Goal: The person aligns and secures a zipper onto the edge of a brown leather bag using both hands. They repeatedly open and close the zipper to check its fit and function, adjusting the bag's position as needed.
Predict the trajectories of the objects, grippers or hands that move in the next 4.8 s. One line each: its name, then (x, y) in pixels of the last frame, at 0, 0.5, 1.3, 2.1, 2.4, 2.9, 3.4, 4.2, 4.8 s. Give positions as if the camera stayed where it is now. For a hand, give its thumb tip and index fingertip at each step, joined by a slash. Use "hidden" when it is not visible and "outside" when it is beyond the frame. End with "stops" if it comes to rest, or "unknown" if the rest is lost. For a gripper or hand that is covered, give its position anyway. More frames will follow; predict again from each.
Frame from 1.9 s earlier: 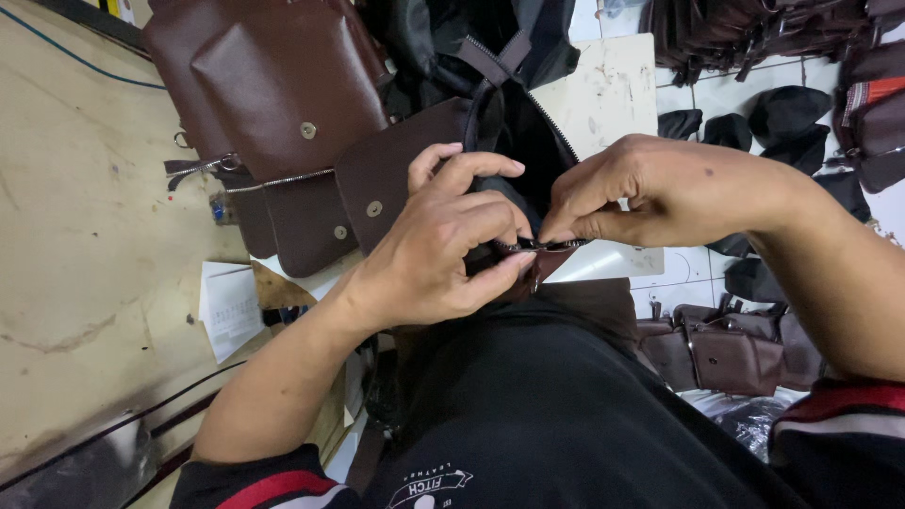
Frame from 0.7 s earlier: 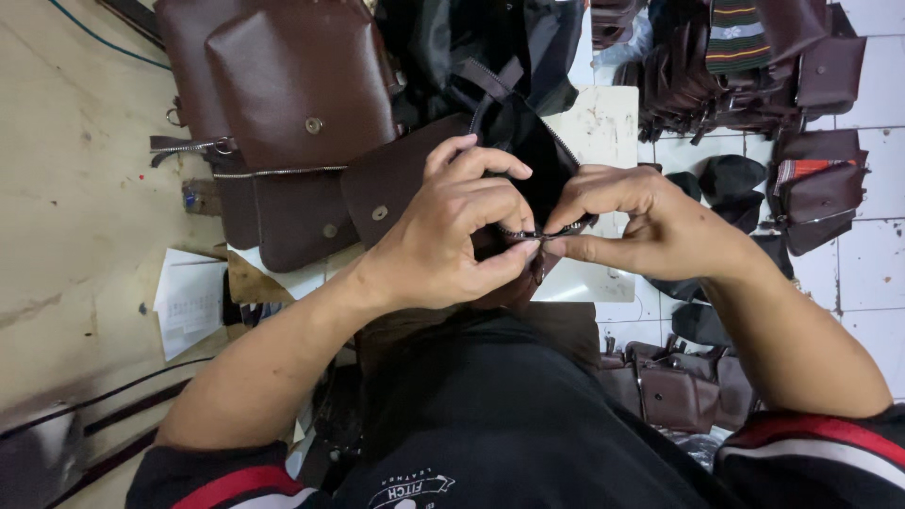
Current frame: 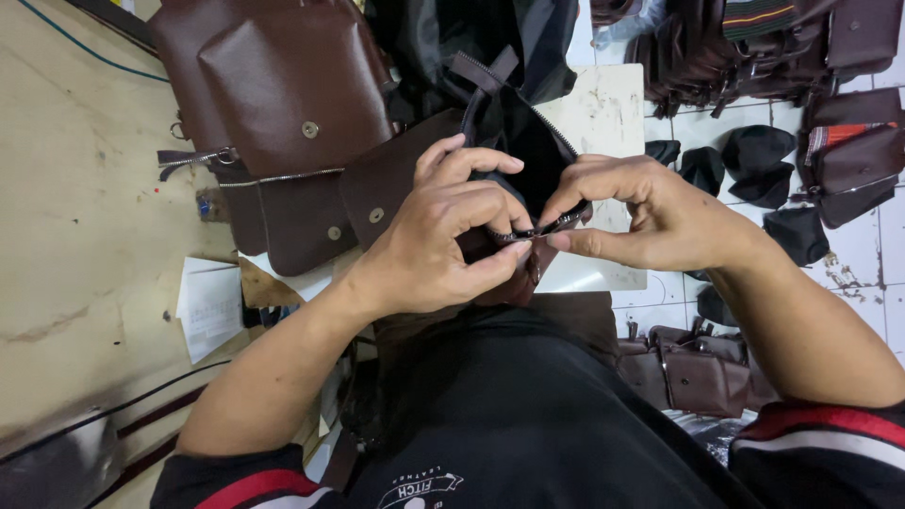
brown leather bag with zipper and black lining: (495, 180) (496, 182) (496, 179) (492, 176) (489, 179) (483, 179) (493, 175) (514, 180) (509, 181)
left hand: (528, 248)/(500, 247) (530, 249)/(504, 244) (528, 245)/(523, 229) (527, 248)/(510, 230) (527, 240)/(514, 232) (525, 243)/(520, 228) (524, 240)/(517, 231) (538, 254)/(524, 240) (537, 251)/(527, 242)

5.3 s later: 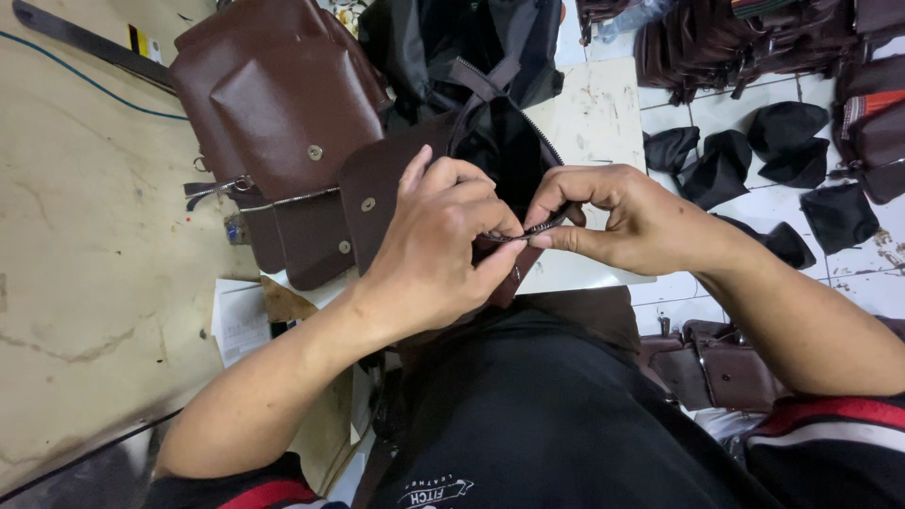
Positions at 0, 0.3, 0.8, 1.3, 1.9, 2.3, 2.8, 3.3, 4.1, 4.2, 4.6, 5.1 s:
brown leather bag with zipper and black lining: (492, 181) (493, 179) (499, 184) (498, 197) (502, 199) (491, 195) stops
left hand: (524, 248)/(516, 241) (524, 243)/(510, 245) (524, 249)/(508, 254) (509, 265)/(513, 252) (504, 279)/(486, 274) (488, 262)/(490, 242) (490, 257)/(500, 243) (502, 252)/(506, 239) (503, 250)/(497, 241) (500, 255)/(499, 244) (501, 250)/(496, 252) (513, 258)/(503, 264)
right hand: (538, 249)/(530, 233) (537, 247)/(529, 231) (552, 262)/(536, 233) (548, 273)/(524, 249) (553, 268)/(530, 255) (547, 225)/(532, 228) (530, 241)/(510, 239) (535, 242)/(515, 249) (522, 259)/(519, 246) (520, 263)/(525, 247) (515, 261)/(510, 249) (531, 265)/(530, 250)

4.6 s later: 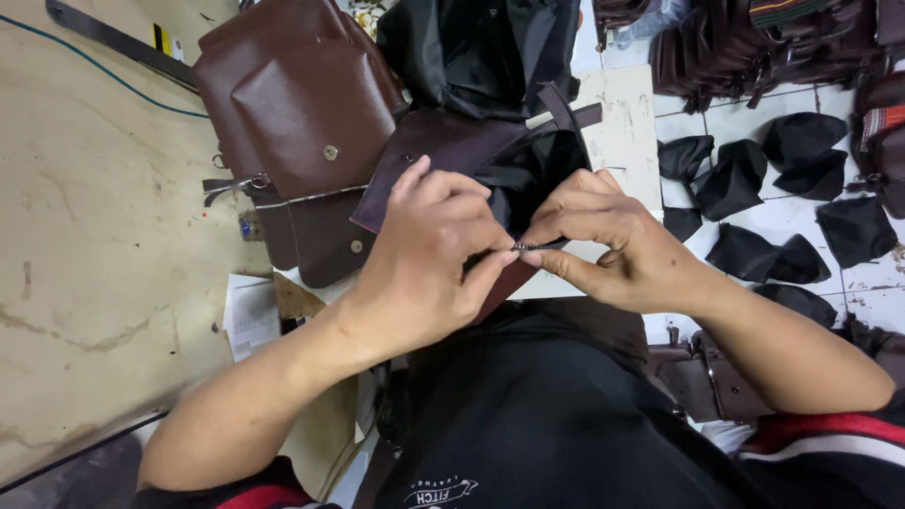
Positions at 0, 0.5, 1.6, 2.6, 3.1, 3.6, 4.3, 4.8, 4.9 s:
brown leather bag with zipper and black lining: (509, 195) (506, 199) (505, 205) (537, 248) (582, 256) (588, 263) (585, 255) (590, 262) (593, 264)
left hand: (514, 254)/(509, 256) (525, 262)/(515, 268) (519, 280)/(513, 301) (553, 245)/(553, 210) (598, 224)/(605, 214) (612, 250)/(600, 240) (646, 274)/(640, 256) (642, 232)/(640, 229) (620, 223)/(636, 240)
right hand: (527, 265)/(523, 253) (543, 269)/(542, 255) (551, 280)/(556, 296) (595, 300)/(592, 263) (684, 275)/(655, 247) (694, 284)/(675, 238) (684, 287)/(681, 259) (677, 291)/(671, 254) (681, 291)/(670, 257)

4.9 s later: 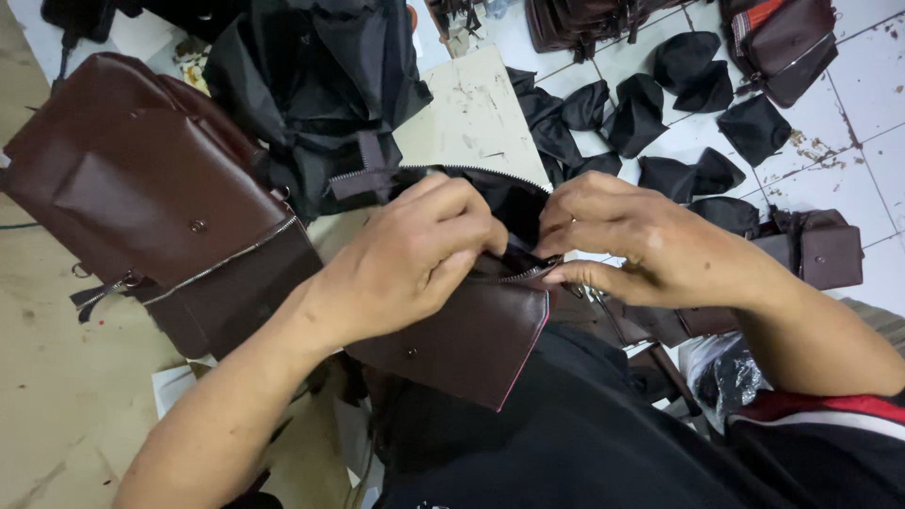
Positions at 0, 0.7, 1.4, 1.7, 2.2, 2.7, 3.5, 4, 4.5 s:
left hand: (475, 239)/(497, 251) (513, 272)/(489, 267) (524, 279)/(502, 277) (526, 273)/(505, 273) (522, 270)/(505, 269) (515, 269)/(507, 263) (522, 251)/(510, 280) (502, 269)/(486, 276) (506, 275)/(490, 273)
right hand: (554, 288)/(538, 255) (550, 276)/(552, 258) (555, 287)/(542, 267) (548, 281)/(545, 263) (556, 277)/(548, 257) (550, 275)/(550, 260) (562, 277)/(560, 263) (533, 274)/(526, 256) (539, 273)/(539, 260)

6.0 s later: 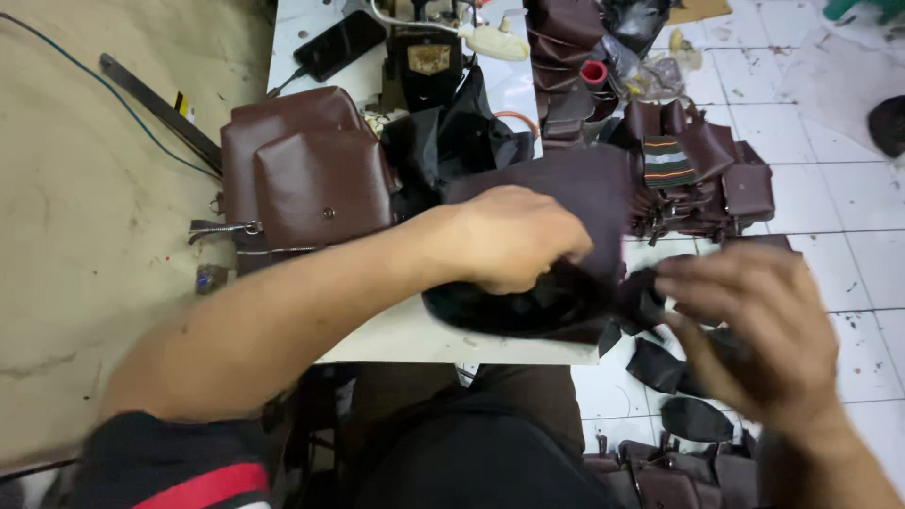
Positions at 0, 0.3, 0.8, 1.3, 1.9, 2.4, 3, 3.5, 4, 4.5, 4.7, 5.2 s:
brown leather bag with zipper and black lining: (534, 252) (518, 316) (509, 325) (513, 295) (529, 290) (533, 287) (531, 284) (522, 281) stops
left hand: (526, 256)/(564, 265) (499, 282)/(521, 284) (482, 332)/(472, 318) (486, 305)/(465, 275) (480, 325)/(492, 326) (492, 321)/(497, 313) (491, 346)/(489, 344) (488, 342)/(492, 334) (487, 333)/(479, 344) (480, 317)/(475, 341) (489, 323)/(480, 342) (496, 333)/(486, 348)
right hand: (670, 313)/(667, 290) (577, 339)/(554, 324) (523, 364)/(531, 364) (549, 316)/(528, 320) (517, 350)/(516, 334) (521, 357)/(512, 338) (533, 345)/(522, 340) (516, 346)/(514, 338) (514, 348)/(510, 337) (531, 326)/(514, 299) (514, 336)/(514, 325) (509, 340)/(503, 334)

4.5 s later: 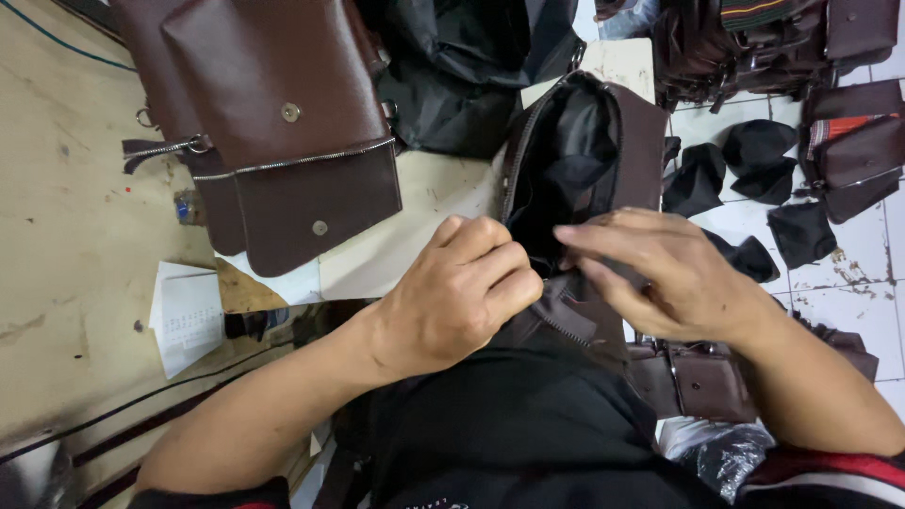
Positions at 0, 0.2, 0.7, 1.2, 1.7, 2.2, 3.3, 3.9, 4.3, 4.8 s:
left hand: (513, 258)/(507, 291) (527, 267)/(515, 293) (538, 281)/(523, 301) (540, 279)/(525, 306) (538, 275)/(525, 301) (541, 280)/(526, 303) (540, 280)/(523, 303) (537, 267)/(545, 255) (525, 294)/(524, 300) (524, 285)/(530, 300)
right hand: (587, 265)/(565, 230) (563, 280)/(561, 262) (556, 285)/(546, 275) (558, 277)/(554, 269) (594, 282)/(547, 275) (561, 289)/(543, 278) (579, 294)/(551, 290) (580, 290)/(561, 293) (577, 302)/(559, 288) (589, 289)/(560, 283)

